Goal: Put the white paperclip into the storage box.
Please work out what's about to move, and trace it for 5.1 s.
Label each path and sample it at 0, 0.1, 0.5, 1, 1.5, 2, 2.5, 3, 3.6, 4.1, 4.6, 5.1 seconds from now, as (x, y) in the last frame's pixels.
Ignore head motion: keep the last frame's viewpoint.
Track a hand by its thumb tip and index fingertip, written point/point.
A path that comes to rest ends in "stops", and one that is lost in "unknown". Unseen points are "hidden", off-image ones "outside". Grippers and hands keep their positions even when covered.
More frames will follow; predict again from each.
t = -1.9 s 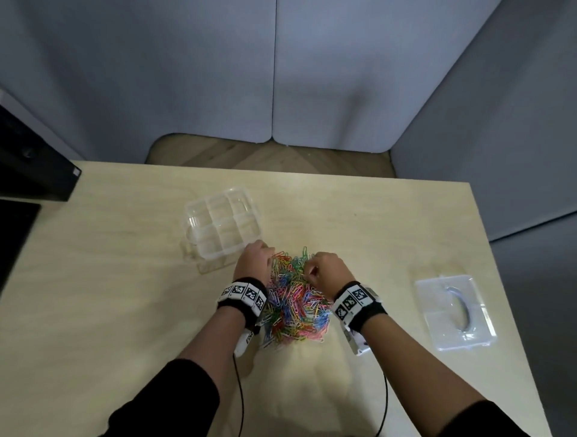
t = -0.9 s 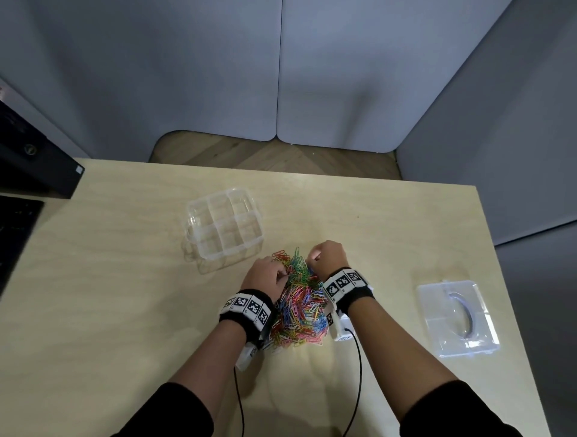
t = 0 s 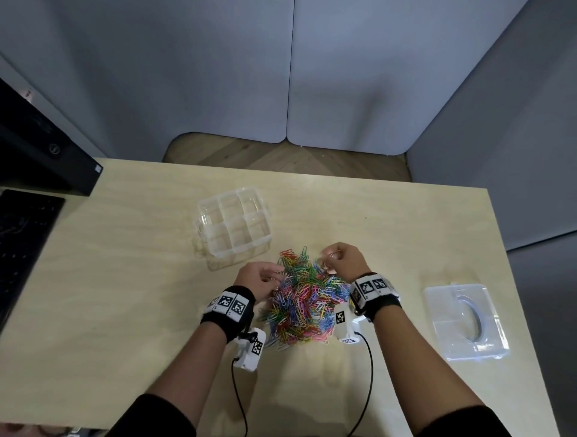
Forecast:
pile of coloured paperclips: (305, 301) (305, 301) (305, 301) (296, 305) (293, 305) (295, 305) (294, 303) (294, 303) (294, 303) (294, 303) (306, 290) (298, 299)
bunch of white paperclips: hidden hidden hidden hidden hidden hidden hidden (268, 281) (257, 286) (248, 290) hidden hidden
bunch of white paperclips: (330, 259) (329, 266) (318, 259) hidden hidden hidden (313, 263) (315, 265) (308, 272) (301, 279) (292, 281) (284, 283)
left hand: (278, 283)/(284, 270) (269, 280)/(283, 271) (284, 273)/(278, 275) (273, 278)/(274, 269) (258, 274)/(260, 271) (285, 291)/(275, 293) (267, 285)/(262, 290) (282, 281)/(278, 279) (252, 271)/(252, 285) (258, 291)/(260, 287) (258, 296)/(258, 291) (250, 294)/(245, 297)
right hand: (324, 258)/(324, 257) (327, 258)/(320, 253) (311, 263)/(313, 271) (283, 276)/(286, 271) (296, 271)/(297, 276) (300, 269)/(301, 273) (303, 267)/(308, 266) (303, 266)/(308, 271) (293, 269)/(298, 274) (293, 269)/(285, 269) (264, 291)/(271, 291) (272, 289)/(277, 286)

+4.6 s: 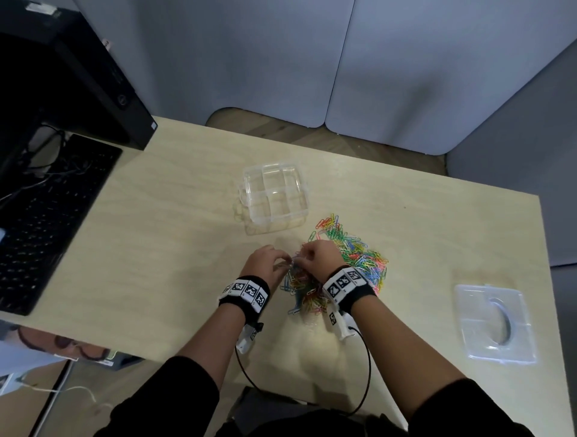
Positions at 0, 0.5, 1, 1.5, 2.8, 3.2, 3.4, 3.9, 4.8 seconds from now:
bunch of white paperclips: (326, 255) (317, 257) (312, 265) (307, 273) (326, 276) (338, 264) (345, 258) (359, 244) (367, 252)
left hand: (290, 264)/(290, 260) (283, 262)/(277, 264) (274, 266)/(268, 269) (273, 263)/(271, 261) (290, 269)/(287, 269) (294, 258)/(290, 268) (303, 251)/(304, 255) (329, 253)/(327, 252) (330, 242)/(328, 245)
right hand: (296, 261)/(302, 263) (304, 260)/(310, 258) (295, 263)/(296, 269) (293, 279)/(298, 278) (310, 280)/(313, 279) (338, 262)/(330, 255) (341, 257)/(334, 256) (345, 246)/(347, 244) (361, 235)/(352, 238)

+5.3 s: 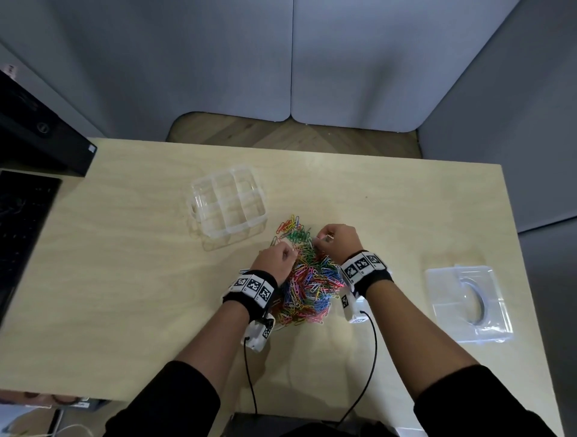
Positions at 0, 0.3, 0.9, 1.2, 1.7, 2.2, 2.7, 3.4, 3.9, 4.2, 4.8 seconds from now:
bunch of white paperclips: hidden hidden (278, 265) (276, 264) (269, 273) (263, 286) (257, 298) hidden hidden hidden hidden
bunch of white paperclips: (328, 238) (332, 239) (333, 258) (333, 270) (327, 282) (321, 294) (315, 306) (303, 301) (295, 297) (289, 295) (288, 299)
left hand: (297, 250)/(290, 259) (292, 244)/(284, 260) (284, 248)/(292, 252) (293, 265)/(289, 271) (278, 273)/(278, 280) (255, 288)/(268, 295) (268, 301)/(266, 307) (258, 289)/(256, 297) (253, 295)/(256, 300) (261, 304)/(259, 304) (249, 292)/(242, 303)
right hand: (313, 238)/(319, 241) (323, 239)/(325, 241) (319, 241)/(322, 243) (324, 258)/(318, 256) (301, 284)/(297, 287) (296, 296)/(302, 298) (303, 296)/(299, 294) (287, 301)/(288, 305) (295, 291)/(288, 296) (269, 303)/(272, 305) (281, 302)/(283, 305)

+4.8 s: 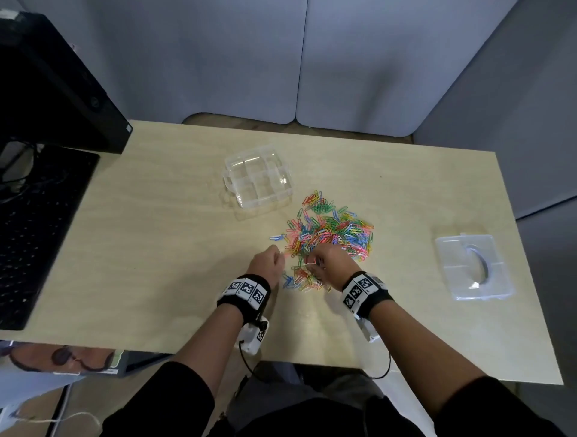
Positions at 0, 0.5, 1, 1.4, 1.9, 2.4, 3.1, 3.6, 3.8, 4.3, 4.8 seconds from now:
bunch of white paperclips: hidden (278, 238) (276, 176) (283, 179) (279, 184) stops
bunch of white paperclips: (315, 262) (318, 227) (320, 191) (313, 181) (280, 185) stops
few white paperclips: hidden hidden hidden hidden hidden (307, 192) (320, 221) (334, 234) (340, 239) (340, 243) (357, 245)
left hand: (282, 252)/(276, 263) (286, 237)/(284, 237) (278, 179)/(280, 177) (278, 186)/(286, 166) (252, 188)/(262, 171) (277, 230)/(275, 221) (288, 236)/(282, 236) (290, 239)/(276, 241) (297, 235)/(296, 230) (307, 234)/(303, 237) (302, 225)/(311, 224)
right hand: (310, 263)/(312, 265) (326, 229)/(316, 227) (310, 181)/(305, 181) (304, 175)/(299, 169) (285, 171)/(276, 167) (298, 196)/(300, 191) (319, 223)/(311, 217) (321, 232)/(320, 233) (332, 238)/(325, 237) (332, 246)/(334, 246) (355, 236)/(348, 239)

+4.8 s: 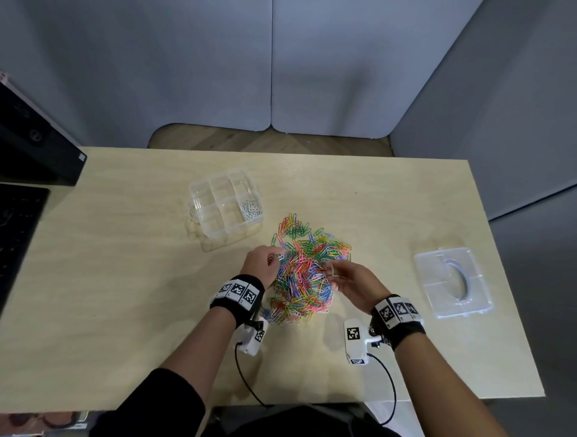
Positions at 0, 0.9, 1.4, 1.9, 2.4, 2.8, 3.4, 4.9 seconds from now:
few white paperclips: (334, 273) (336, 275) (337, 276) (348, 275) (339, 258) (358, 267) (343, 247) (350, 257)
left hand: (276, 255)/(286, 252) (320, 269)/(321, 265) (305, 260)/(308, 257) (320, 259)/(316, 260) (306, 259)/(312, 256) (322, 258)/(321, 255) (315, 257)/(310, 258) (317, 256)/(311, 256)
right hand: (332, 263)/(324, 267) (339, 275)/(338, 271) (325, 275)/(327, 278) (334, 272)/(335, 276) (325, 259)/(330, 257) (346, 265)/(347, 267) (333, 247)/(335, 251) (342, 265)/(337, 256)

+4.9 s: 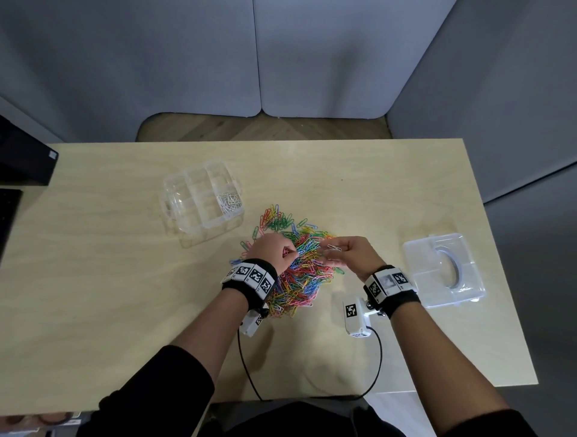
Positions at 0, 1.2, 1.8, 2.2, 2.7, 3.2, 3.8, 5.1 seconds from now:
few white paperclips: (333, 249) (335, 240) (342, 261) (341, 246) (347, 247) (353, 247) hidden hidden
left hand: (298, 249)/(294, 249) (284, 246)/(282, 252) (301, 238)/(311, 252) (303, 237)/(306, 250) (309, 229)/(309, 238) (317, 239)/(314, 242) (311, 246)/(313, 238) (302, 242)/(311, 248)
right hand: (324, 257)/(320, 248) (320, 242)/(324, 243) (337, 250)/(331, 250) (323, 248)/(326, 247) (331, 253)/(332, 248) (334, 246)/(337, 246) (340, 252)/(340, 248) (328, 257)/(339, 254)

